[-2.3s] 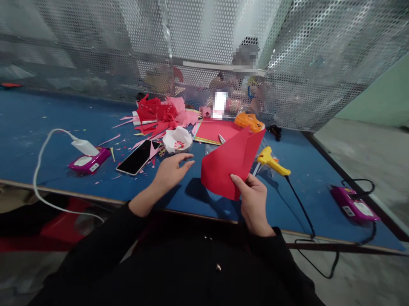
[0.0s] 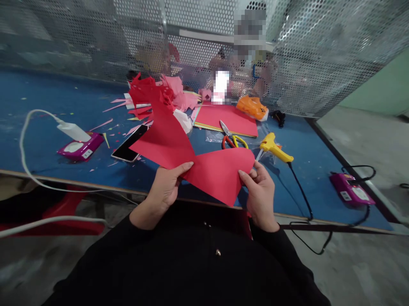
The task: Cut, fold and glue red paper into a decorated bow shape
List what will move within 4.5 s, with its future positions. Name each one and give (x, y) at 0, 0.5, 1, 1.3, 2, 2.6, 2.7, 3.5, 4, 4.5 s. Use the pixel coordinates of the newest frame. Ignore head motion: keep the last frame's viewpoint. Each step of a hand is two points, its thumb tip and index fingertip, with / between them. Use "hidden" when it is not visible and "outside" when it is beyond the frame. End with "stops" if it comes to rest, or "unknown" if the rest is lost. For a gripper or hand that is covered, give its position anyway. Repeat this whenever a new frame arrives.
red paper sheet: (201, 167) (203, 166) (204, 173) (204, 174) (200, 175) (202, 182) (202, 181) (201, 169) (202, 158) (205, 158)
left hand: (194, 162)/(186, 156) (190, 154)/(182, 149) (193, 160)/(186, 156) (193, 163)/(186, 160) (197, 163)/(189, 158) (187, 189)/(195, 177) (193, 191)/(196, 178) (191, 175)/(192, 178) (191, 167)/(185, 173) (192, 167)/(183, 172)
right hand: (240, 170)/(247, 158) (239, 173)/(240, 167) (251, 175)/(277, 159) (211, 218)/(214, 178) (228, 185)/(216, 177) (233, 186)/(221, 182) (235, 183)/(222, 181) (236, 165)/(226, 157) (227, 152)/(230, 134) (210, 176)/(203, 171)

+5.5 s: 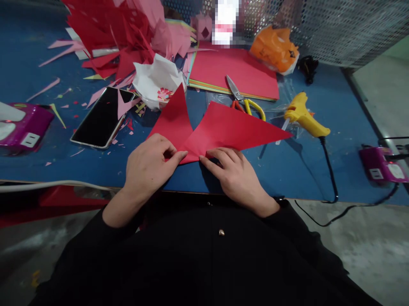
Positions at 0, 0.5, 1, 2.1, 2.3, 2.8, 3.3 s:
left hand: (185, 151)/(174, 159) (178, 156)/(166, 166) (173, 159)/(164, 167) (198, 181)/(197, 159) (178, 188)/(178, 163) (179, 175)/(183, 162) (181, 161)/(188, 157)
right hand: (218, 168)/(200, 158) (217, 168)/(200, 158) (219, 167)/(200, 158) (217, 167)/(203, 158) (221, 166)/(204, 157) (212, 168)/(197, 158) (214, 158)/(207, 148)

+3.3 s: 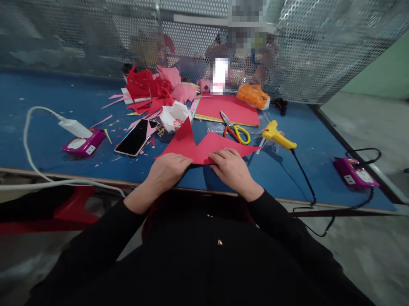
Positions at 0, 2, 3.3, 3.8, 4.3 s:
red paper sheet: (201, 150) (203, 108) hidden (202, 109) (193, 109)
white cable: (31, 163) (31, 163) (31, 163) (37, 188) (37, 104)
right hand: (211, 163)/(206, 157) (223, 101)/(218, 108) (185, 119)/(179, 132) (79, 194)/(89, 192) (235, 119)/(218, 128)

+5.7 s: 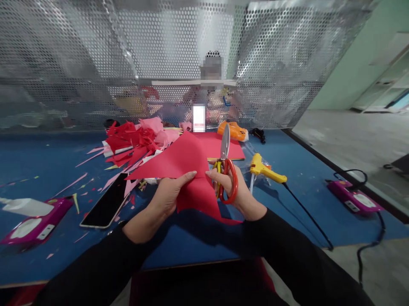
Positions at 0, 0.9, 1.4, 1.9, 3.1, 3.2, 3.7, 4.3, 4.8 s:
red paper sheet: (192, 168) hidden hidden hidden (170, 160) (170, 160) (171, 160) (173, 161) (176, 162)
scissors with red and yellow handles: (225, 168) (232, 165) (216, 185) (213, 189) (210, 191) stops
right hand: (206, 170)/(210, 164) (233, 165)/(215, 162) (225, 175)/(212, 201) (220, 179)/(196, 193) (212, 178)/(190, 194) (211, 179)/(189, 195) (207, 182)/(189, 196) (215, 180)/(190, 195) (216, 179)/(190, 193)

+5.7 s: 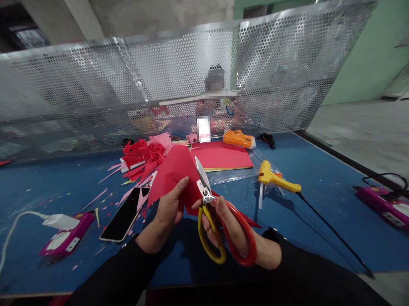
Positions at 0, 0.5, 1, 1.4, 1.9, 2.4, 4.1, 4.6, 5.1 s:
red paper sheet: (183, 176) (185, 177) (187, 180) (189, 182) (192, 189) (197, 201) (199, 212) (204, 217) (210, 223)
scissors with red and yellow handles: (212, 207) (214, 207) (215, 207) (215, 206) (216, 205) (218, 202) (220, 197) (222, 196) (236, 181)
left hand: (190, 176)/(188, 177) (192, 178)/(189, 179) (194, 179)/(189, 179) (193, 179)/(191, 179) (195, 180)/(192, 179) (197, 181)/(194, 181) (201, 185)/(201, 184) unknown
right hand: (217, 196)/(194, 208) (219, 194)/(195, 208) (215, 193)/(196, 208) (221, 192)/(195, 208) (221, 188)/(198, 207) (221, 186)/(200, 205) (224, 182)/(200, 198) (233, 175)/(199, 199) (220, 181)/(218, 180)

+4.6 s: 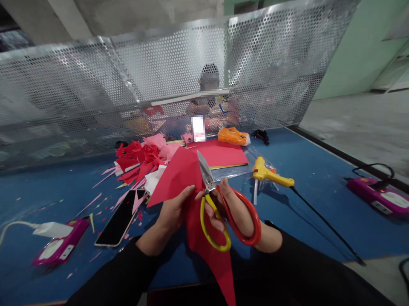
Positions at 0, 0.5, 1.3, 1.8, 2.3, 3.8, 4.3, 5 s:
red paper sheet: (200, 217) (205, 222) (207, 211) (212, 206) (212, 212) (195, 220) (191, 214) (192, 219)
red paper triangle: hidden (166, 172) (145, 149) (182, 150) hidden (183, 155) stops
scissors with red and yellow handles: (215, 196) (229, 179) (227, 175) (229, 172) (226, 177) (217, 196) (211, 200) (211, 201)
right hand: (224, 174)/(193, 199) (212, 180)/(211, 179) (212, 183)/(213, 174) (214, 181)/(215, 173) (213, 184)/(214, 175) (203, 208)/(207, 188) (202, 219)/(207, 191) (205, 211)/(208, 190)

